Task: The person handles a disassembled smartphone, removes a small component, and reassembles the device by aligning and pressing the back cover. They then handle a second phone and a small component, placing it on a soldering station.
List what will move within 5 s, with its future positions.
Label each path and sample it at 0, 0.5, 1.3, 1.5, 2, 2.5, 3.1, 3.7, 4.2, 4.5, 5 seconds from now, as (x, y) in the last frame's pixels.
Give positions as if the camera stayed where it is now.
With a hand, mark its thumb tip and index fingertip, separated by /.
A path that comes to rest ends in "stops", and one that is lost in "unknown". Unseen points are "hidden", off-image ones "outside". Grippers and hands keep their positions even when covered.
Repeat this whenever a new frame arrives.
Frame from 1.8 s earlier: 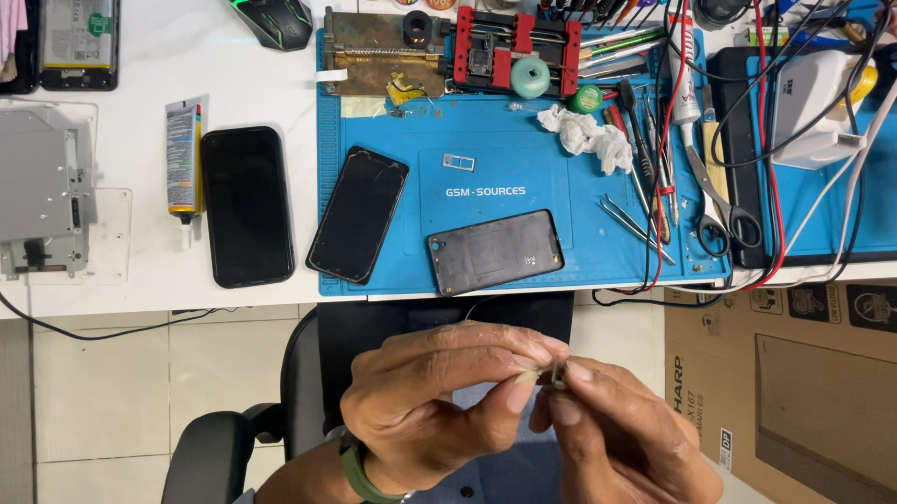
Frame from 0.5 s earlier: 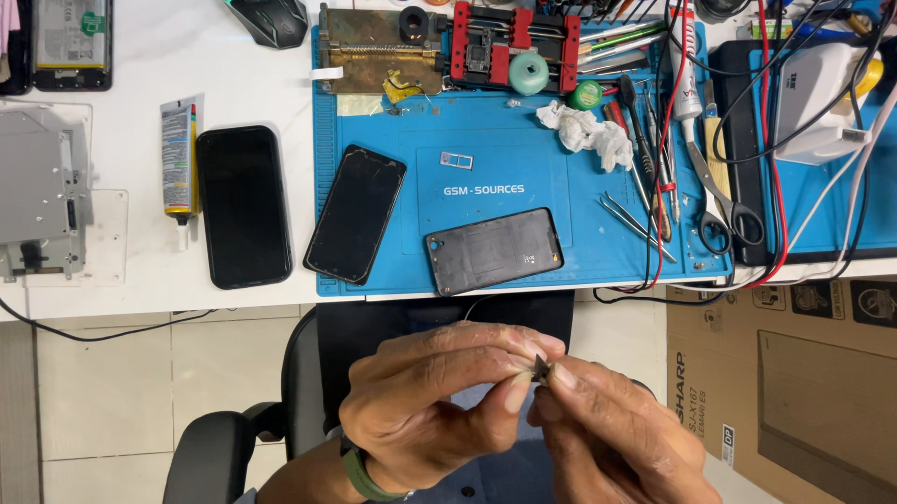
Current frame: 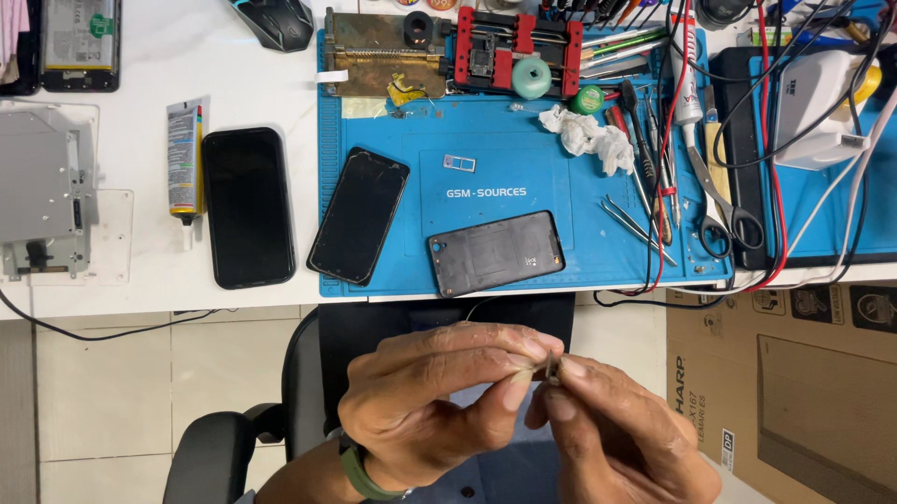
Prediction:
silver craft knife: (551, 371) (542, 367) (538, 370) (547, 367) (544, 365) (542, 360) (534, 360) (590, 198) (598, 213) stops
thin pale flex strip component: (540, 368) (531, 369) (531, 369) (539, 366) (535, 362) (534, 357) (528, 357) (536, 360) (528, 344) (502, 344) (498, 347)
left hand: (526, 386)/(522, 369) (522, 383)/(520, 369) (524, 383)/(523, 366) (528, 383)/(526, 365) (528, 379)/(525, 360) (527, 373)/(524, 358) (519, 376)/(519, 356) (523, 372)/(517, 365) (526, 362)/(518, 351) (498, 357)/(496, 354) (492, 357)/(494, 354)
right hand: (551, 399)/(569, 373) (537, 396)/(558, 376) (530, 392)/(557, 376) (543, 397)/(564, 372) (539, 388)/(562, 372) (535, 386)/(559, 369) (537, 390)/(556, 369) (585, 200)/(584, 186) (539, 356)/(547, 334) (518, 367)/(514, 350) (506, 365)/(513, 352)

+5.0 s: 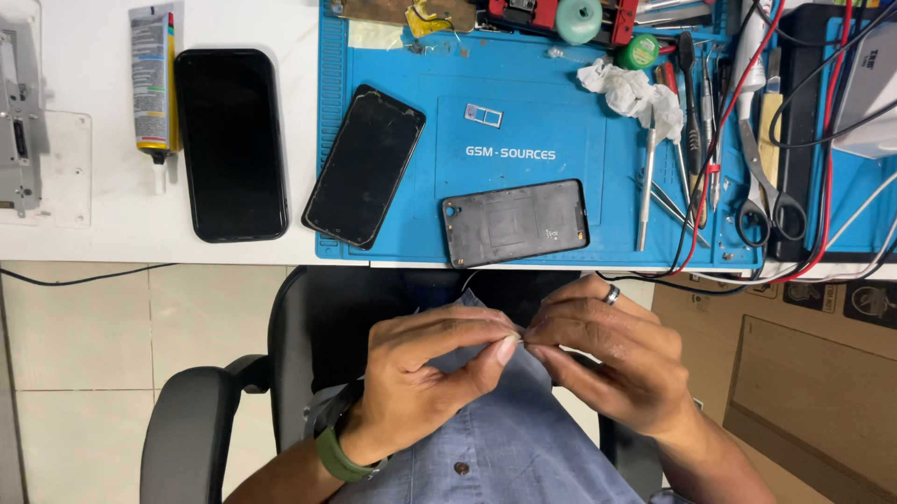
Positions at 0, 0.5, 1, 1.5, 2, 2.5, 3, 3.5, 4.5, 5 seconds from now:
thin pale flex strip component: (520, 336) (527, 343) (517, 338) (515, 335) (521, 332) (502, 310) (534, 351) (532, 353) (485, 218) (466, 165)
left hand: (513, 348)/(515, 345) (523, 356)/(521, 357) (511, 350)/(513, 348) (508, 344)/(517, 339) (515, 345)/(519, 343) (497, 331)/(501, 327) (527, 357)/(523, 357) (533, 374)/(527, 366) (460, 159)/(437, 178) (417, 55)/outside
right hand: (528, 357)/(536, 342) (532, 362)/(541, 350) (521, 357)/(530, 343) (522, 350)/(536, 335) (522, 349)/(536, 334) (635, 211)/(644, 202) (592, 377)/(601, 330) (538, 372)/(544, 355) (444, 37)/(445, 20) (451, 28)/(448, 28)

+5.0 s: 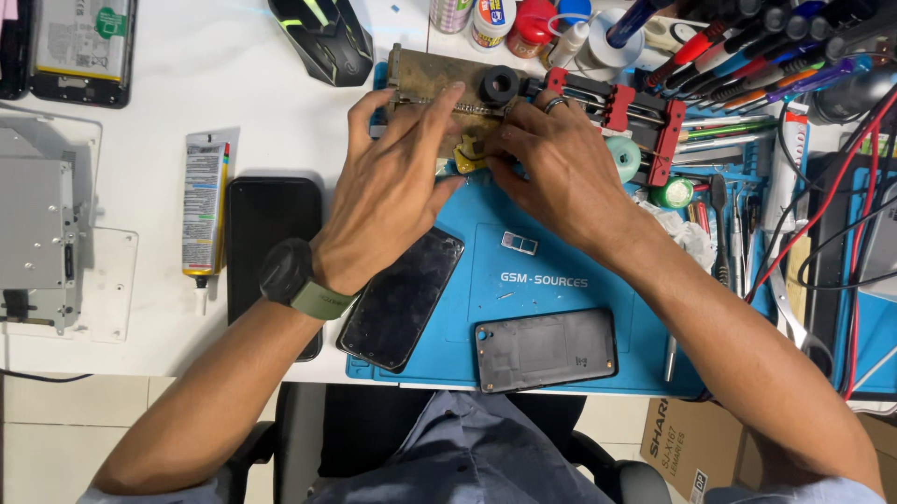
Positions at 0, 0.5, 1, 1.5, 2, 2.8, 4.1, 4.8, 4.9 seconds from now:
thin pale flex strip component: (506, 295) (506, 295) (506, 295) (506, 295) (506, 295) (506, 295) hidden hidden outside
small curved black strip: (474, 157) (479, 163) hidden hidden hidden (506, 183) (617, 348) outside outside
yellow tape scrap: (468, 161) (469, 166) (468, 169) (467, 172) (467, 173) (465, 183) (472, 196) stops
left hand: (463, 189)/(461, 99) (465, 178)/(480, 107) (462, 166)/(489, 117) (455, 175)/(482, 113) (458, 179)/(477, 111) (445, 182)/(482, 108) (507, 309)/(516, 310) outside outside
right hand: (497, 163)/(494, 163) (504, 174)/(494, 169) (498, 179)/(475, 166) (489, 175)/(466, 166) (490, 182)/(465, 177) (535, 180)/(515, 180) (624, 366)/(616, 354) outside outside

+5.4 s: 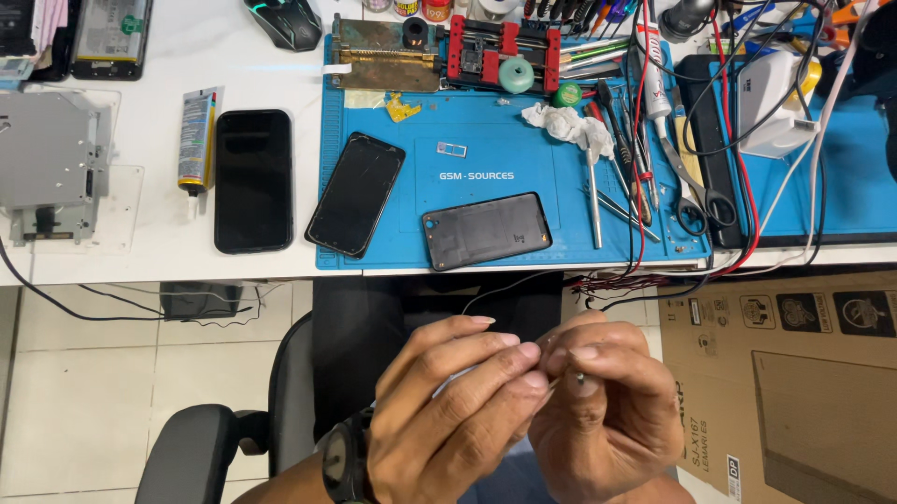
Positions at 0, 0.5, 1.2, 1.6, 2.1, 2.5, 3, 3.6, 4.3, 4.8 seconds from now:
thin pale flex strip component: (552, 384) (529, 401) (549, 409) (553, 406) (555, 410) (557, 411) (560, 411) (561, 411) (560, 409) (563, 416)
small curved black strip: (580, 378) (570, 433) (564, 422) (566, 421) (579, 422) (576, 420) (576, 419) (577, 418) (654, 438) (587, 433)
left hand: (541, 392)/(541, 388) (512, 431)/(513, 413) (524, 444)/(528, 426) (526, 445)/(532, 425) (533, 443)/(536, 428) (535, 447)/(540, 430) (539, 441)/(541, 429) (547, 442)/(545, 430) (552, 431)/(541, 428) (549, 438)/(542, 435)
right hand: (588, 383)/(586, 369) (593, 428)/(596, 431) (592, 411)/(593, 435) (595, 410)/(595, 434) (619, 419)/(611, 431) (602, 411)/(605, 432) (608, 409)/(607, 432) (608, 412)/(614, 440) (677, 426)/(682, 425) (609, 427)/(614, 430)

